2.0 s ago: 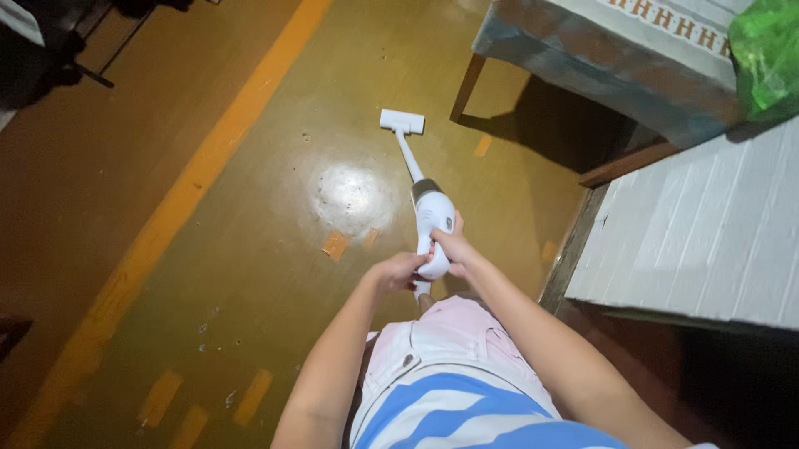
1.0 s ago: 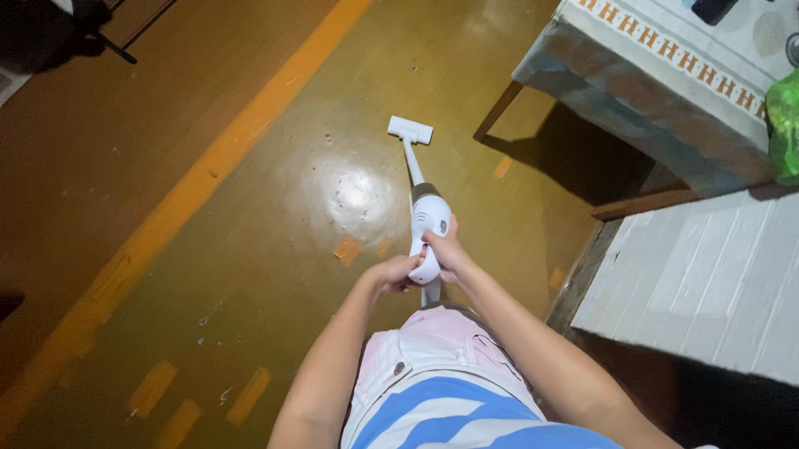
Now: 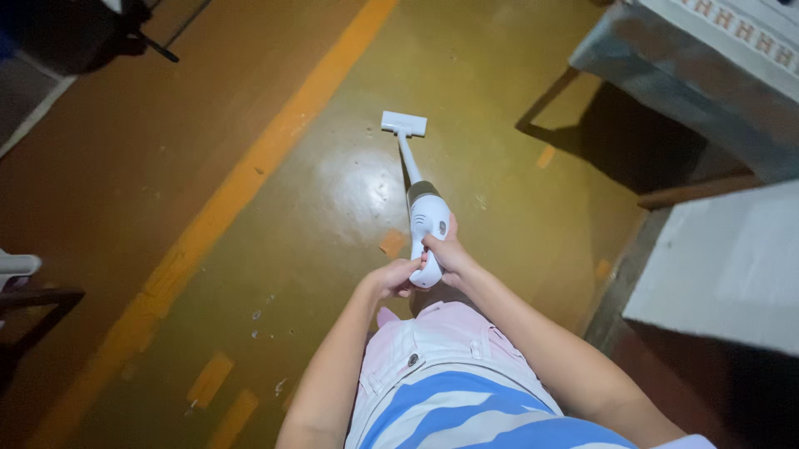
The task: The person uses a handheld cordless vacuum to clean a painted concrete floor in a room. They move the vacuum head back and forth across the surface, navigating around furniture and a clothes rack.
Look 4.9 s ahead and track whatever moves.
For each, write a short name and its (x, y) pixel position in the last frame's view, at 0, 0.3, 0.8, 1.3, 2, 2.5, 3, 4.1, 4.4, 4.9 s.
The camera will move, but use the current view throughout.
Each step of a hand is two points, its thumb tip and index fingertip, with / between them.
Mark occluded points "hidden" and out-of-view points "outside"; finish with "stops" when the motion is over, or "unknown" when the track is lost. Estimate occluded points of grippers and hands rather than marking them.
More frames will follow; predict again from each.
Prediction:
white cordless stick vacuum: (424, 202) (415, 160) (404, 125) (419, 169) (455, 255) (463, 247) (467, 205) (441, 216) (418, 236) (407, 204)
left hand: (426, 255)/(428, 275) (417, 216)/(418, 232) (407, 180)/(411, 196) (425, 224)/(422, 237) (442, 310)/(445, 320) (448, 304)/(449, 316) (458, 255)/(459, 264) (438, 259)/(436, 281) (419, 287)/(422, 308) (407, 254)/(403, 268)
right hand: (424, 242)/(453, 215) (414, 196)/(440, 172) (404, 158)/(430, 138) (423, 202)/(435, 186) (454, 287)/(468, 278) (457, 283)/(483, 267) (462, 236)/(484, 219) (437, 244)/(452, 230) (417, 270)/(430, 247) (407, 238)/(432, 214)

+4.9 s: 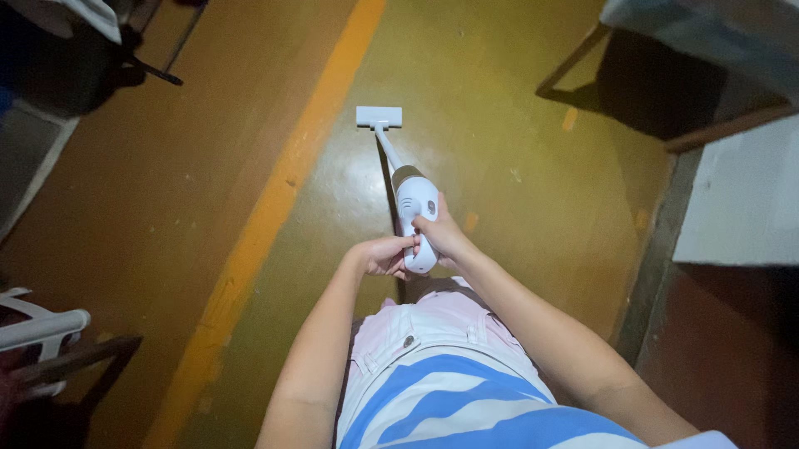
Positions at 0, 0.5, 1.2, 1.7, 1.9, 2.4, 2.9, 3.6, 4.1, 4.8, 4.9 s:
white cordless stick vacuum: (411, 186) (396, 128) (385, 131) (359, 186) (347, 202) (319, 187) (283, 114) (282, 128) (270, 206) (227, 218) (221, 205)
left hand: (419, 238)/(417, 254) (403, 181)/(403, 196) (392, 188)/(398, 199) (366, 246)/(371, 254) (361, 262)/(360, 271) (343, 242)/(344, 255) (308, 171)/(314, 181) (308, 185)/(314, 194) (294, 258)/(304, 273) (266, 265)/(270, 278) (256, 253)/(261, 267)
right hand: (416, 225)/(440, 192) (398, 160)/(413, 130) (386, 168)/(416, 140) (358, 227)/(381, 192) (349, 249)/(378, 210) (324, 233)/(353, 192) (288, 138)/(301, 118) (292, 158)/(311, 132) (277, 244)/(308, 211) (239, 254)/(267, 219) (227, 240)/(257, 206)

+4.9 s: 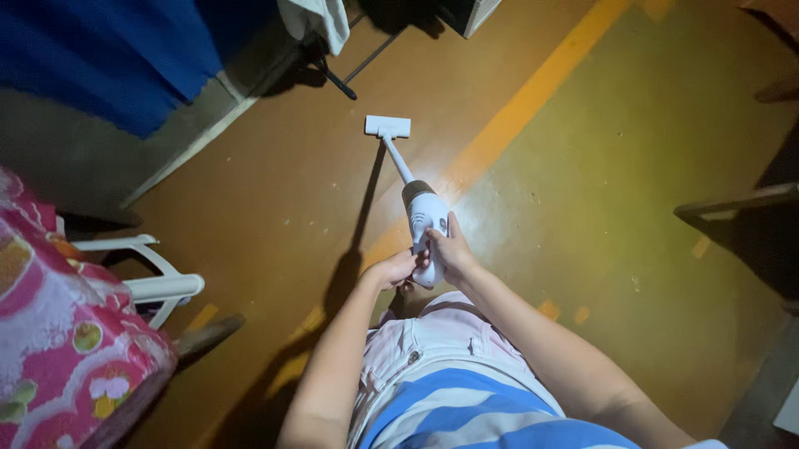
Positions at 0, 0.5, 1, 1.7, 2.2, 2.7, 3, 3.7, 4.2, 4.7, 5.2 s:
white cordless stick vacuum: (421, 201) (414, 165) (430, 206) (481, 311) (510, 283) (534, 281) (536, 305) (523, 419) (536, 387) (551, 306) (549, 317)
left hand: (427, 251)/(425, 265) (414, 215)/(416, 225) (416, 250)/(417, 267) (457, 351)/(444, 365) (492, 333)/(488, 345) (516, 335)/(515, 343) (517, 353)/(511, 368) outside (515, 438)/outside (532, 356)/(534, 368) (535, 373)/(538, 387)
right hand: (427, 232)/(450, 212) (416, 192)/(438, 177) (426, 232)/(449, 222) (472, 339)/(488, 328) (507, 316)/(529, 303) (532, 313)/(551, 301) (533, 334)/(549, 324) outside/(542, 440) (530, 429)/(555, 415) (549, 343)/(570, 329) (548, 357)/(567, 338)

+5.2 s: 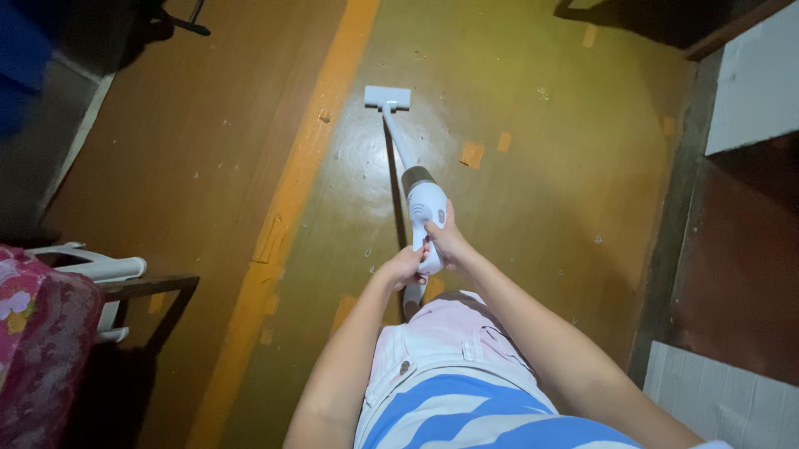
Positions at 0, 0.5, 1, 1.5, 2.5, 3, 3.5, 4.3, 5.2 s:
white cordless stick vacuum: (419, 187) (424, 255) (444, 345) (445, 284) (459, 300) (479, 381) (514, 423) (525, 316) (539, 410)
left hand: (426, 246)/(431, 258) (434, 300)/(437, 307) (455, 395)/(455, 404) (451, 326)/(446, 340) (466, 354)/(470, 360) (486, 435)/(489, 441) outside (519, 377)/(521, 380) outside
right hand: (427, 226)/(447, 200) (437, 290)/(455, 263) (462, 373)/(483, 352) (451, 313)/(460, 295) (466, 335)/(489, 306) (488, 415)/(515, 388) outside/(545, 430) (527, 351)/(550, 329) (541, 440)/(565, 420)

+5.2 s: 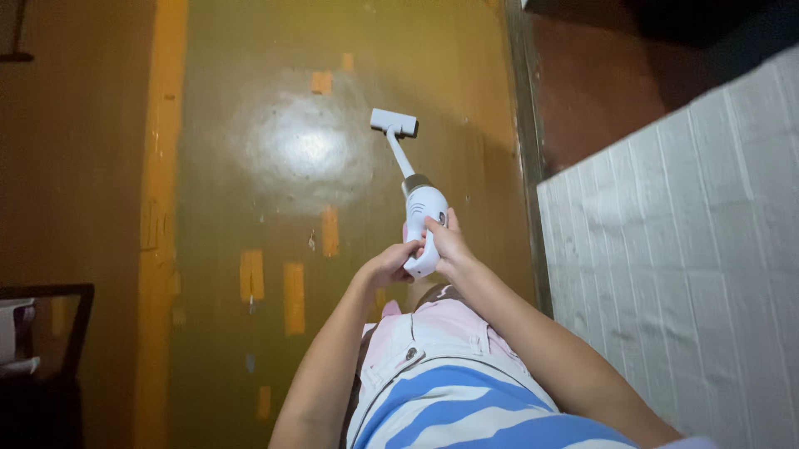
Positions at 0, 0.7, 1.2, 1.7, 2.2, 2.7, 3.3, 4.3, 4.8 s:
white cordless stick vacuum: (419, 195) (458, 260) (465, 208) (465, 183) (538, 255) (599, 320) (561, 257) (495, 198) (445, 237)
left hand: (423, 241)/(421, 257) (458, 308)/(460, 326) (464, 256)/(461, 273) (463, 232)/(468, 246) (533, 299)/(525, 318) (594, 364)/(582, 379) (549, 302)/(544, 318) (485, 249)/(485, 259) (450, 285)/(455, 306)
right hand: (428, 220)/(452, 209) (462, 290)/(487, 273) (469, 236)/(491, 223) (470, 209)/(489, 195) (542, 281)/(556, 268) (609, 351)/(612, 334) (557, 303)/(584, 273) (494, 238)/(522, 214) (448, 282)/(474, 243)

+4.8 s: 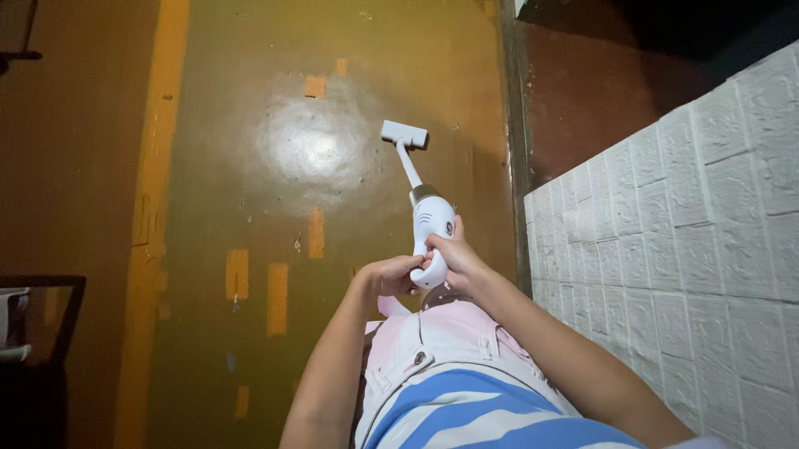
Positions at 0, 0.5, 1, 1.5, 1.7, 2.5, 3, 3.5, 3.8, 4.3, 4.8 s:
white cordless stick vacuum: (427, 205) (413, 173) (407, 115) (411, 105) (421, 118) (490, 179) (505, 148) (524, 121) (518, 121) (451, 120) (389, 101)
left hand: (430, 252)/(434, 272) (417, 224)/(422, 242) (411, 165)/(414, 178) (409, 154)/(411, 164) (416, 165)/(420, 176) (477, 219)/(470, 233) (495, 186)/(487, 204) (514, 165)/(505, 180) (507, 164)/(498, 183) (447, 169)/(449, 186) (402, 159)/(398, 172)
right hand: (427, 245)/(455, 214) (413, 213)/(442, 185) (412, 141)/(434, 129) (414, 129)/(437, 122) (424, 142)/(447, 138) (487, 203)/(509, 205) (506, 170)/(521, 170) (525, 147)/(542, 146) (517, 145)/(535, 138) (448, 152)/(476, 134) (392, 133)/(419, 108)

